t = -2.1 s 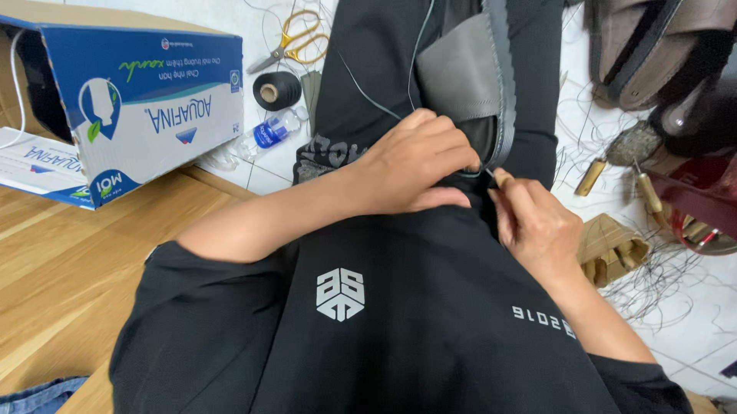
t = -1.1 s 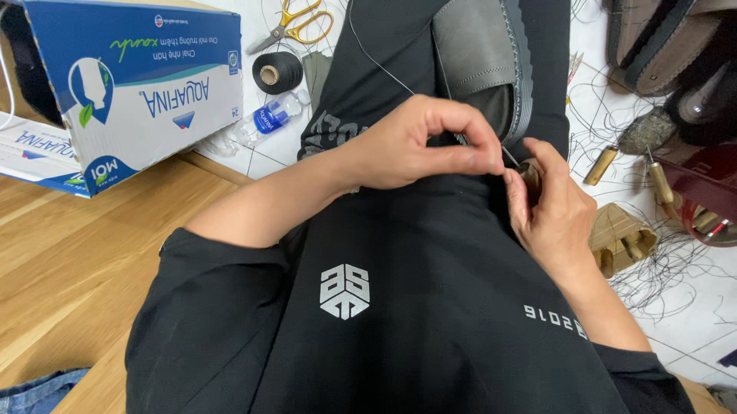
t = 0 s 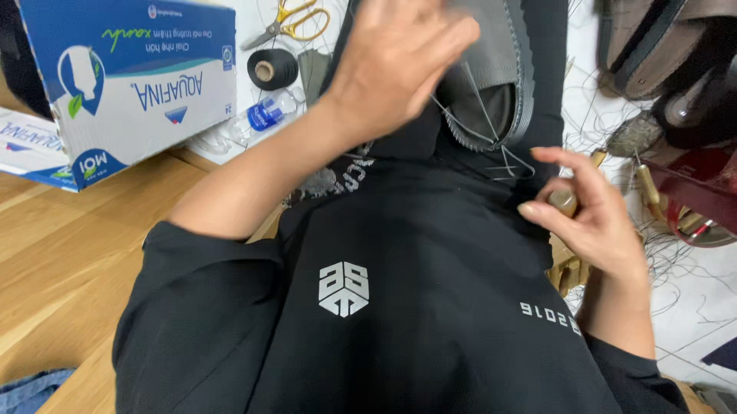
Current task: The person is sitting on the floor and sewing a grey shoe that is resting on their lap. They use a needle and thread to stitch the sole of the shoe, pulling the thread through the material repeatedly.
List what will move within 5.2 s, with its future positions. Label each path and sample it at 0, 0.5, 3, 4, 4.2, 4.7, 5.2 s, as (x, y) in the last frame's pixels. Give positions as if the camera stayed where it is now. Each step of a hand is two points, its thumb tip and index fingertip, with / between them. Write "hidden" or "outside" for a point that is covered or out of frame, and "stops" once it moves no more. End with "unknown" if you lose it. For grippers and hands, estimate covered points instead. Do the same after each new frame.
grey leather sandal: (489, 67) (489, 67) (489, 67) (491, 32) (492, 36) stops
wooden-handled stitching awl: (561, 201) (578, 178) (639, 130) (524, 137) (534, 148) (527, 148) (574, 195)
long grey sewing thread: (481, 109) (495, 136) (454, 46) (421, 47) (413, 51) (412, 53) (419, 50)
left hand: (458, 80)/(463, 70) (469, 108)/(461, 116) (551, 148)/(570, 100) (500, 144)/(507, 106) (495, 124)/(476, 136) (506, 146)/(504, 123) (502, 133)/(521, 122)
right hand: (522, 212)/(535, 168) (525, 168)/(541, 152) (595, 131)/(606, 122) (536, 156)/(535, 144) (535, 163)/(541, 158) (538, 171)/(536, 137) (575, 196)/(555, 204)

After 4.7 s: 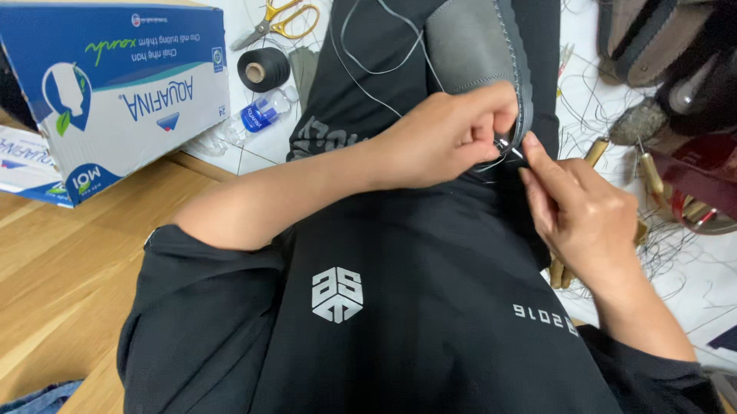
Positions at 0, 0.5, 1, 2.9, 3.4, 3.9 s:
grey leather sandal: (479, 60) (480, 53) (474, 57) (474, 57) (479, 48) (475, 42)
wooden-handled stitching awl: (519, 155) (568, 203) (557, 168) (520, 149) (521, 141) (532, 149)
long grey sewing thread: (397, 67) (406, 62) (402, 61) (443, 91) (398, 57) (392, 56)
left hand: (496, 158)/(493, 136) (492, 145)/(510, 134) (475, 127)/(461, 134) (431, 15)/(414, 34) (499, 154)/(503, 86) (523, 68)/(494, 96)
right hand: (531, 178)/(528, 145) (567, 205)/(549, 211) (505, 141)/(516, 128) (551, 175)/(531, 143) (540, 166)/(535, 142) (540, 170)/(544, 158)

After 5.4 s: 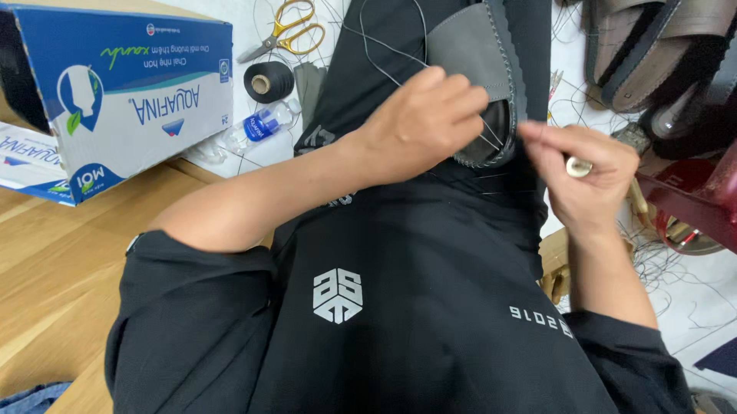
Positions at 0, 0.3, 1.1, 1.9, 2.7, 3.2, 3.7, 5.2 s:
grey leather sandal: (478, 63) (478, 63) (478, 63) (478, 63) (458, 117) (444, 120) (450, 121) (450, 121)
wooden-handled stitching awl: (578, 167) (570, 158) (545, 134) (564, 190) (480, 200) (491, 207) hidden (518, 209)
long grey sewing thread: (394, 78) (514, 153) hidden (484, 185) (382, 119) (346, 141) (448, 188) (466, 207)
left hand: (473, 109)/(455, 136) (490, 146)/(484, 131) outside/(502, 5) (482, 243)/(509, 153) (453, 208)/(457, 177) (450, 215)/(459, 215) (431, 171)/(424, 178) (420, 204)/(410, 225)
right hand: (531, 141)/(530, 133) (637, 159)/(644, 169) (492, 136)/(532, 107) (542, 187)/(559, 129) (492, 229)/(489, 197) (488, 222)/(497, 201) (493, 225)/(485, 193) (491, 233)/(494, 201)

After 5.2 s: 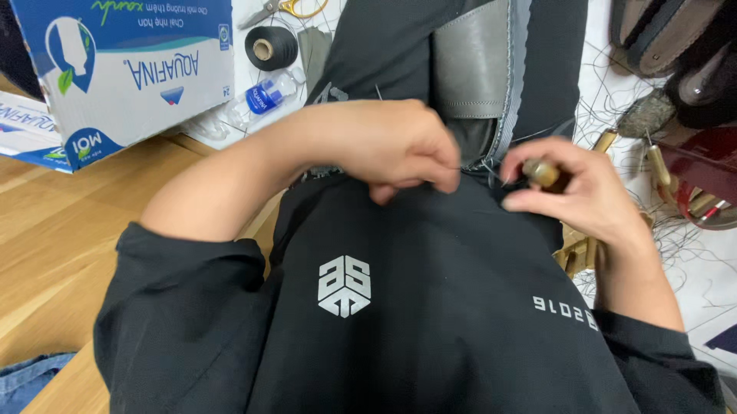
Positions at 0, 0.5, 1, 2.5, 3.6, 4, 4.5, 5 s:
wooden-handled stitching awl: (544, 174) (562, 166) (511, 159) (514, 173) (547, 176) (585, 152) (578, 140) (518, 151)
long grey sewing thread: (489, 170) (492, 202) hidden (475, 150) (408, 66) (512, 156) (513, 151) (436, 113)
right hand: (513, 200)/(517, 166) (525, 182)/(524, 177) (534, 191)/(518, 157) (529, 192)/(522, 175) (506, 173)/(509, 160) (559, 184)/(556, 142) (533, 153)/(540, 153) (550, 179)/(525, 146)

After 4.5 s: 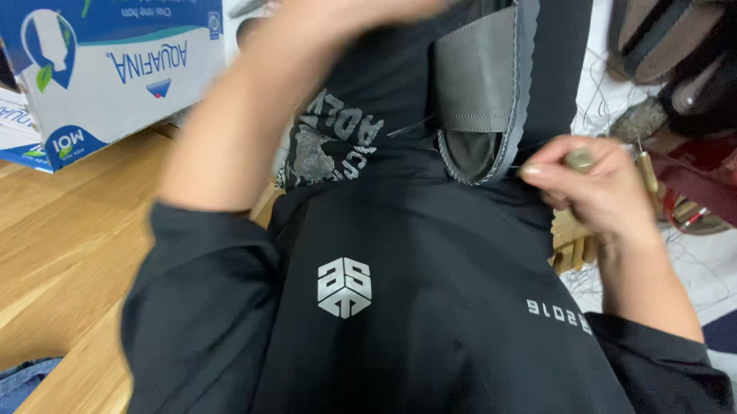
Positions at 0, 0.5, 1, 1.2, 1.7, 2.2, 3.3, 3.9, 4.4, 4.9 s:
wooden-handled stitching awl: (578, 160) (518, 168) (514, 165) (515, 167) (520, 171) (560, 210) hidden (592, 161) (584, 163) (528, 160)
long grey sewing thread: (512, 168) (437, 126) (397, 86) (388, 81) (410, 89) (387, 92) (529, 165) (522, 164) (519, 167) (460, 95)
left hand: (483, 8)/(460, 28) (397, 71)/(409, 70) (487, 189)/(494, 117) (482, 184)/(481, 135) (488, 172)/(490, 160) (452, 156)/(461, 165) (495, 170)/(489, 160) (471, 185)/(449, 199) unknown
right hand: (532, 170)/(539, 170) (549, 198)/(526, 164) (535, 192)/(529, 168) (525, 188)/(529, 177) (527, 194)/(526, 158) (565, 212)/(551, 214) (725, 146)/(733, 183) (540, 182)/(540, 171) (539, 173)/(542, 172) (564, 193)/(538, 156)

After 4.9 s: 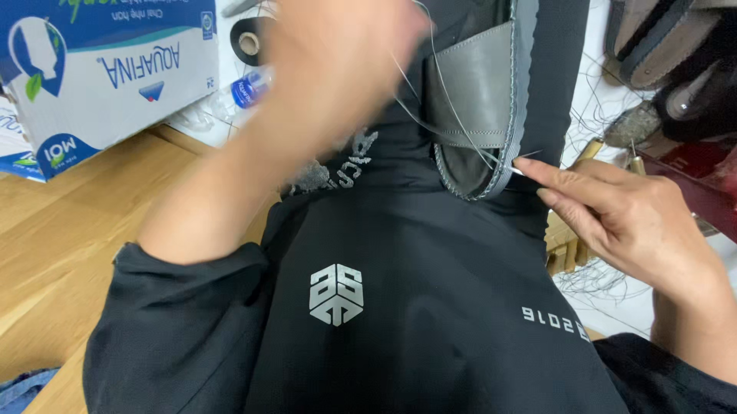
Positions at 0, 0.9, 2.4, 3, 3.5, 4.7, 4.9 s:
grey leather sandal: (480, 90) (473, 89) (466, 95) (479, 103) stops
wooden-handled stitching awl: (519, 171) (508, 169) (498, 186) (526, 201) (536, 192) (617, 151) (518, 145)
long grey sewing thread: (451, 109) (478, 199) (334, 114) (462, 175) (434, 140) (435, 130) (435, 128)
left hand: (450, 78)/(431, 69) (464, 182)/(473, 156) (449, 179)/(445, 166) (405, 161)/(405, 180) (406, 147)/(402, 159) (521, 79)/(518, 65) (447, 98)/(473, 90)
right hand: (554, 205)/(529, 168) (518, 190)/(522, 183) (486, 198)/(496, 161) (527, 206)/(515, 211) (486, 184)/(480, 168) (552, 154)/(565, 158) (545, 185)/(533, 152)

